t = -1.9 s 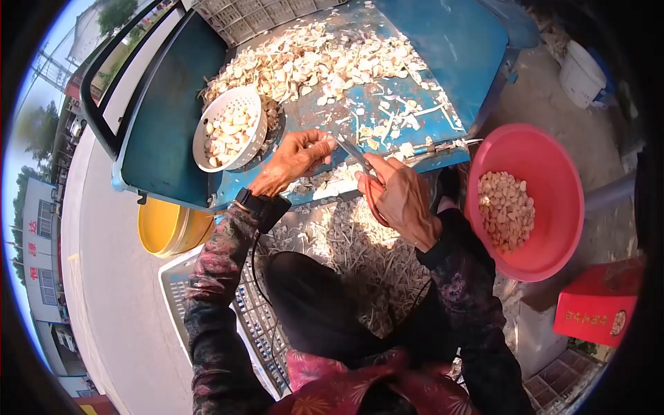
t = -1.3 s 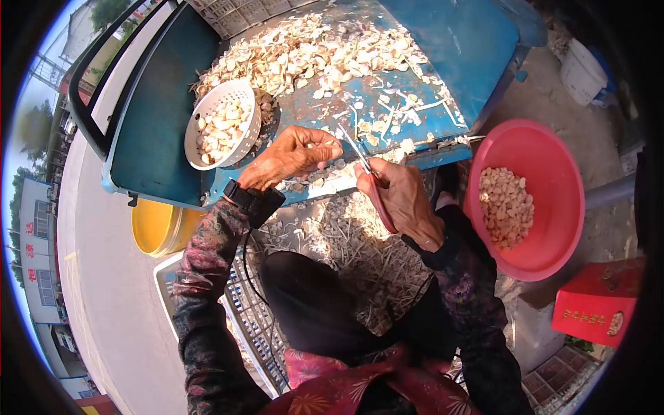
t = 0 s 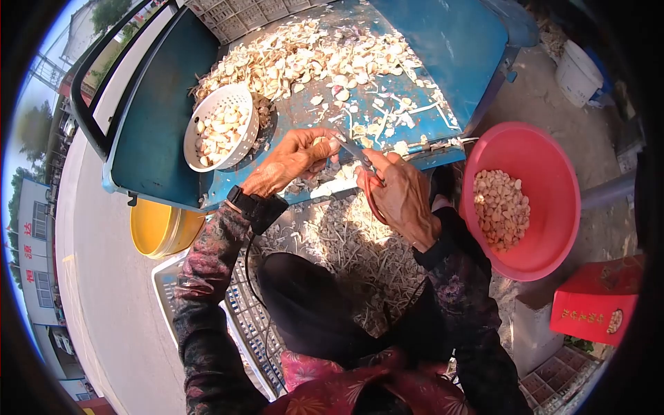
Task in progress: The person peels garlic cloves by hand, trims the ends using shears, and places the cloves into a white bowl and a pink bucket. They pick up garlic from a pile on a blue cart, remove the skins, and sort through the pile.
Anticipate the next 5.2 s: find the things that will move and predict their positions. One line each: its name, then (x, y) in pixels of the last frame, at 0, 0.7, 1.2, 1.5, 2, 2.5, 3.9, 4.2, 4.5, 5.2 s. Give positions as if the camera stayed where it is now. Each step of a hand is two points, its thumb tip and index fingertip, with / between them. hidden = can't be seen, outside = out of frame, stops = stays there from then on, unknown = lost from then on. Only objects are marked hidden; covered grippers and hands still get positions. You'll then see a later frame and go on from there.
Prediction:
red-handled shears: (368, 172) (391, 153) (384, 156) (381, 160) (369, 171) (381, 159) (371, 177) (366, 180) (385, 159) (389, 159)
garlic clove: hidden hidden hidden (319, 109) (337, 135) hidden hidden hidden hidden hidden
garlic clove: hidden hidden hidden hidden hidden (326, 93) (331, 145) (334, 147) (317, 122) (316, 119)
left hand: (339, 140)/(340, 151) (229, 105)/(221, 89) (335, 91)/(338, 88) (329, 108)/(327, 100) (338, 142)/(339, 125) (333, 92)/(334, 99) (340, 151)/(336, 161) (337, 149)/(335, 163) (319, 109)/(324, 124) (318, 113)/(320, 126)
right hand: (365, 174)/(370, 153) (375, 155)/(380, 161) (373, 162)/(382, 168) (373, 168)/(381, 158) (366, 177)/(372, 154) (371, 165)/(380, 153) (365, 182)/(370, 167) (354, 184)/(366, 189) (369, 156)/(363, 169) (374, 157)/(369, 165)

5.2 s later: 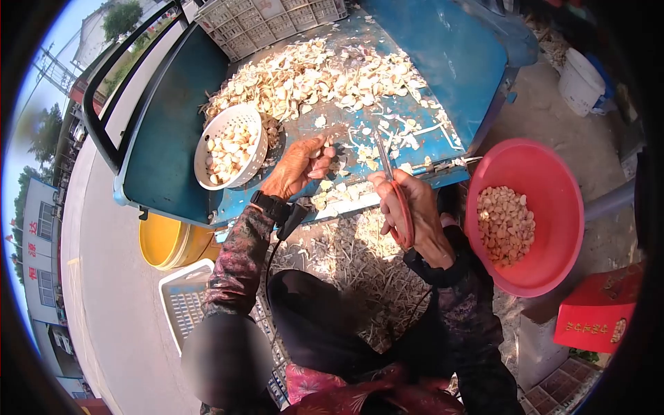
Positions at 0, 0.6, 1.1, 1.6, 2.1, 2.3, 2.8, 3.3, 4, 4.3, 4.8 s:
red-handled shears: (392, 183) (379, 189) (375, 195) (379, 194) (381, 186) (369, 193) (362, 214) (373, 192) (367, 196) stops
garlic clove: hidden hidden hidden hidden (312, 117) (315, 153) (321, 190) hidden hidden hidden hidden
left hand: (324, 137)/(326, 149) (250, 107)/(247, 102) (327, 119)/(326, 103) (306, 124)/(307, 123) (320, 121)/(319, 127) (322, 157)/(324, 165) (332, 200)/(331, 205) (302, 135)/(295, 141) (295, 153)/(309, 154) (257, 122)/(253, 109) (304, 152)/(304, 143)
right hand: (378, 182)/(373, 189) (366, 193)/(370, 194) (363, 200)/(366, 197) (366, 200)/(373, 201) (371, 195)/(377, 189) (365, 201)/(371, 179) (355, 219)/(362, 211) (360, 195)/(364, 195) (358, 201)/(369, 195) stops

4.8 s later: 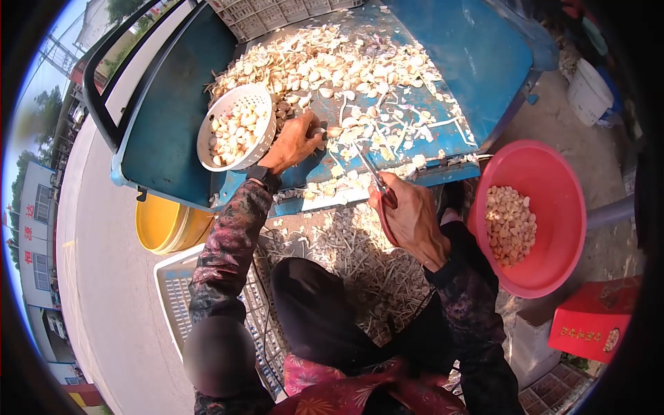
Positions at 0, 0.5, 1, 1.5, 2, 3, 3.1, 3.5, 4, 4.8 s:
garlic clove: (316, 133) (335, 143) (348, 153) hidden hidden hidden hidden hidden hidden hidden
garlic clove: hidden hidden hidden hidden (305, 96) (347, 157) (343, 157) hidden hidden hidden
garlic clove: hidden hidden hidden hidden hidden hidden hidden hidden (309, 118) (299, 134)
left hand: (315, 136)/(315, 127) (328, 141)/(343, 141) (345, 150)/(357, 154) (305, 103)/(307, 107) (309, 106)/(303, 104) (340, 154)/(347, 162) (336, 151)/(343, 161) (303, 96)/(293, 99) (312, 116)/(314, 125) (300, 132)/(307, 136)
right hand: (373, 194)/(382, 179) (367, 198)/(374, 173) (371, 197)/(380, 181) (375, 186)/(386, 169) (375, 190)/(385, 177) (365, 197)/(378, 201) (368, 185)/(381, 197) (376, 181)/(385, 192) stops

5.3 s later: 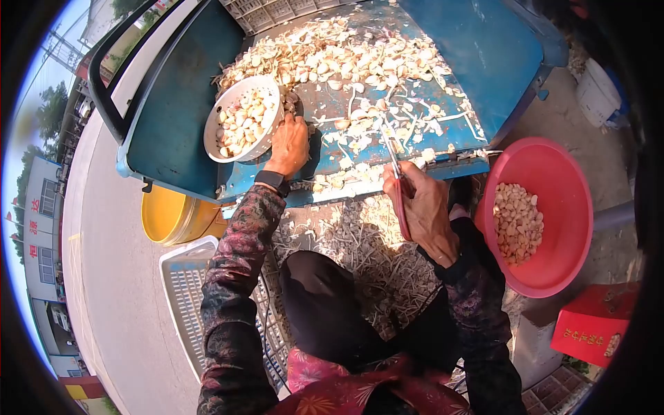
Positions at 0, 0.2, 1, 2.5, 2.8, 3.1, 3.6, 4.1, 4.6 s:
red-handled shears: (397, 175) (394, 175) (392, 175) (391, 180) (386, 178) (385, 187) (400, 174) (397, 176) (385, 180)
garlic clove: hidden hidden hidden (331, 97) (353, 136) (351, 154) (347, 170) hidden hidden
left hand: (300, 132)/(300, 124) (302, 138)/(301, 134) (306, 159)/(305, 154) (334, 99)/(334, 96) (354, 139)/(354, 139) (354, 161)/(353, 158) (343, 166)/(346, 167) (349, 122)/(335, 121) (337, 135)/(346, 143)
right hand: (387, 177)/(395, 179) (385, 177)/(394, 181) (382, 180)/(387, 180) (383, 190)/(390, 172) (382, 187)/(391, 166) (377, 194)/(386, 178) (384, 180)/(390, 201) (383, 177)/(385, 192) (379, 189)/(384, 170)

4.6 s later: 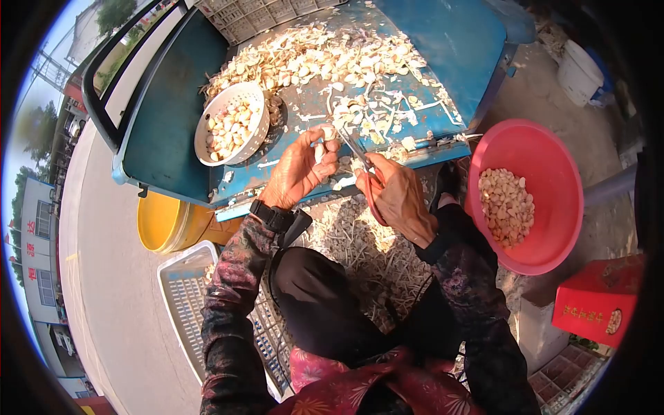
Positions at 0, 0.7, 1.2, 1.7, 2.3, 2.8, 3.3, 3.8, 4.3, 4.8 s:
red-handled shears: (367, 168) (379, 160) (380, 159) (374, 162) (391, 153) (387, 153) (378, 157) (399, 141) (381, 162) (371, 170)
garlic clove: hidden hidden (346, 109) (344, 134) hidden hidden hidden hidden hidden hidden
left hand: (318, 129)/(327, 136) (327, 106)/(334, 109) (344, 113)/(343, 104) (349, 142)/(351, 141) (254, 98)/(236, 83) (350, 97)/(355, 93) (333, 133)/(333, 127) (357, 136)/(360, 132) (342, 135)/(346, 135) (341, 139)/(343, 135)
right hand: (361, 176)/(366, 159) (370, 166)/(379, 157) (372, 165)/(383, 152) (372, 170)/(378, 153) (378, 156)/(381, 158) (379, 155)/(386, 158) (370, 164)/(380, 151) (391, 146)/(399, 147) (374, 172)/(382, 154) (360, 179)/(368, 173)

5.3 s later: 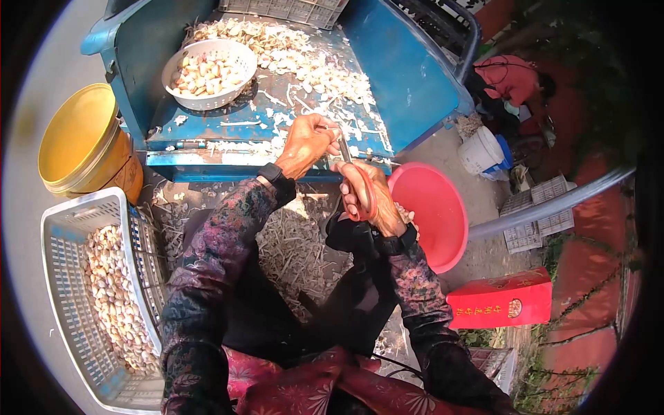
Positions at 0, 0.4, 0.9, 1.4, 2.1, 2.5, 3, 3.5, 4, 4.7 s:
red-handled shears: (351, 169) (397, 163) (372, 136) stops
garlic clove: (334, 133) (319, 128) (299, 123) (280, 134) (316, 145) (318, 135) (313, 136) (316, 141) (304, 150) (282, 134)
small garlic piece: hidden hidden hidden (322, 98) (362, 110) hidden hidden hidden hidden hidden
left hand: (337, 130)/(336, 130) (314, 115)/(316, 117) (308, 106)/(310, 104) (289, 114)/(291, 110) (326, 128)/(328, 125) (327, 115)/(330, 113) (321, 117)/(322, 113) (324, 123)/(326, 118) (311, 132)/(319, 131) (289, 111)/(292, 109)
right hand: (340, 164)/(333, 171) (386, 149)/(376, 152) (374, 129)/(380, 126) (321, 96)/(326, 99) (377, 107)/(360, 103) (476, 224)/(429, 198) (521, 320)/(500, 335) (551, 285)/(542, 271) (338, 101)/(335, 100) (317, 115)/(322, 113)

